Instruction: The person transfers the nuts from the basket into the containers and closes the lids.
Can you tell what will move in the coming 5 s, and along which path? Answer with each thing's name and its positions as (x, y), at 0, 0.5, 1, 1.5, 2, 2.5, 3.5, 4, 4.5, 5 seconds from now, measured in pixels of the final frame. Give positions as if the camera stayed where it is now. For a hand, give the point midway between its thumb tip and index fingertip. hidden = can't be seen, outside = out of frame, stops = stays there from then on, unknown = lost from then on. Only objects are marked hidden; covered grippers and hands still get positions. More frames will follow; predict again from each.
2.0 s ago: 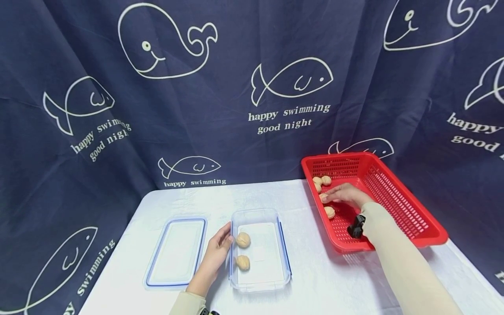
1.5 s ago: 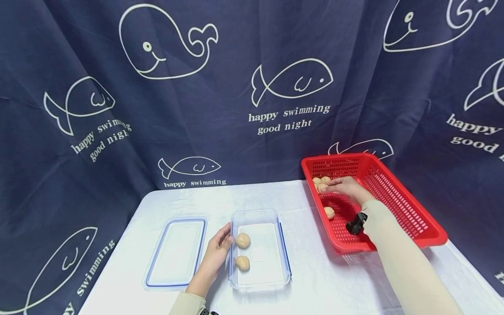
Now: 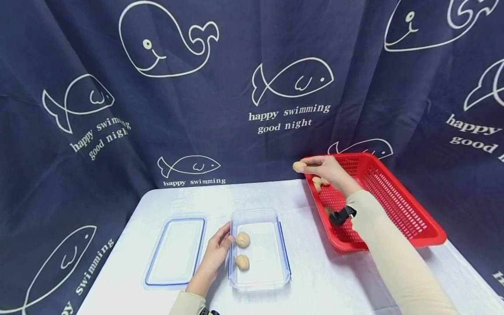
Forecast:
walnut: (298, 166) (282, 168) (265, 176) (249, 187) (239, 200) (236, 211) (238, 220) (240, 226) (245, 230) (245, 230)
right hand: (305, 166) (289, 167) (272, 176) (255, 188) (246, 199) (241, 212) (244, 221) (245, 224) (244, 218) (251, 197)

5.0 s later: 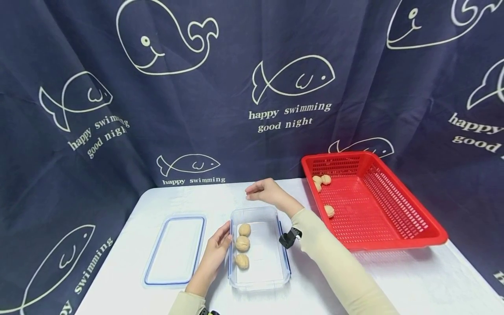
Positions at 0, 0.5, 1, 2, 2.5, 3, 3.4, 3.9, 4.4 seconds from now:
right hand: (251, 196) (267, 175) (291, 164) (328, 169) (337, 182) (334, 194) (334, 203) (333, 210) (333, 211)

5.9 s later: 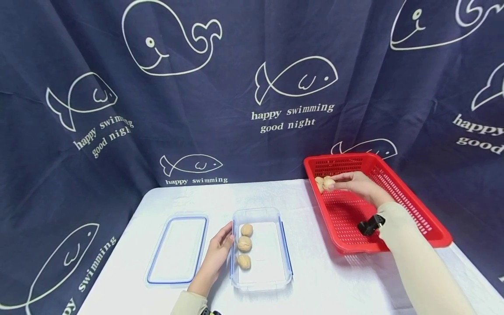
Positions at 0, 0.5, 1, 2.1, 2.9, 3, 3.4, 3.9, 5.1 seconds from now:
walnut: (328, 184) (324, 175) (315, 174) (276, 215) (248, 251) (247, 255) (242, 265) (242, 273) (247, 278)
right hand: (336, 183) (332, 174) (323, 173) (282, 216) (254, 252) (252, 255) (247, 266) (246, 275) (272, 237)

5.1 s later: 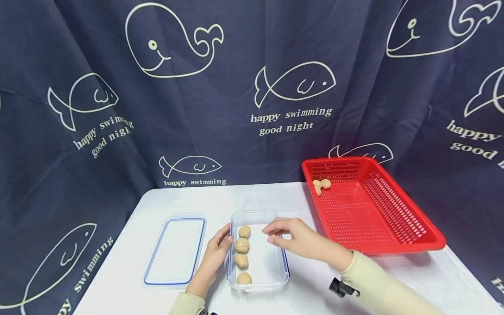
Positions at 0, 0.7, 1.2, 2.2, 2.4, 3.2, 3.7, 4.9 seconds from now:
right hand: (270, 238) (308, 178) (328, 167) (329, 184) (327, 188) (325, 193) (324, 195) (327, 184)

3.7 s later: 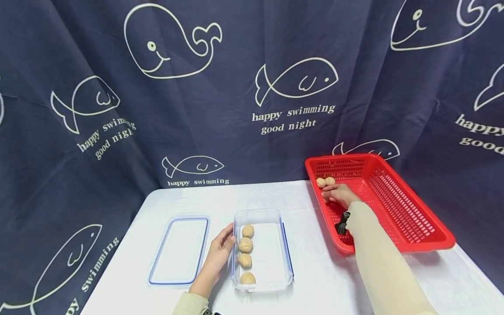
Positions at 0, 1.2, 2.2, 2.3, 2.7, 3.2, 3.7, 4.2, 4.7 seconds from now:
walnut: (326, 192) (327, 185) (321, 163) (318, 162) (305, 164) (288, 182) (272, 210) (258, 238) (253, 247)
right hand: (328, 193) (331, 182) (327, 158) (324, 158) (310, 161) (294, 179) (277, 208) (261, 236) (255, 244)

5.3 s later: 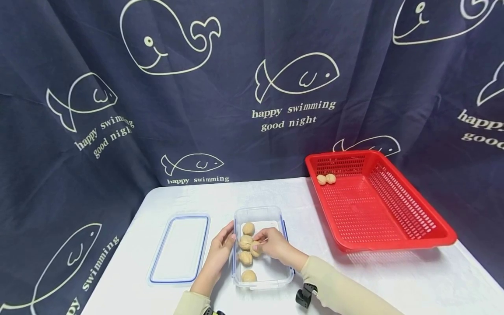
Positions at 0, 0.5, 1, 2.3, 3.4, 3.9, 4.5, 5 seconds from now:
right hand: (258, 247) (259, 248) (261, 237) (301, 167) (339, 158) (345, 168) (340, 176) (335, 182)

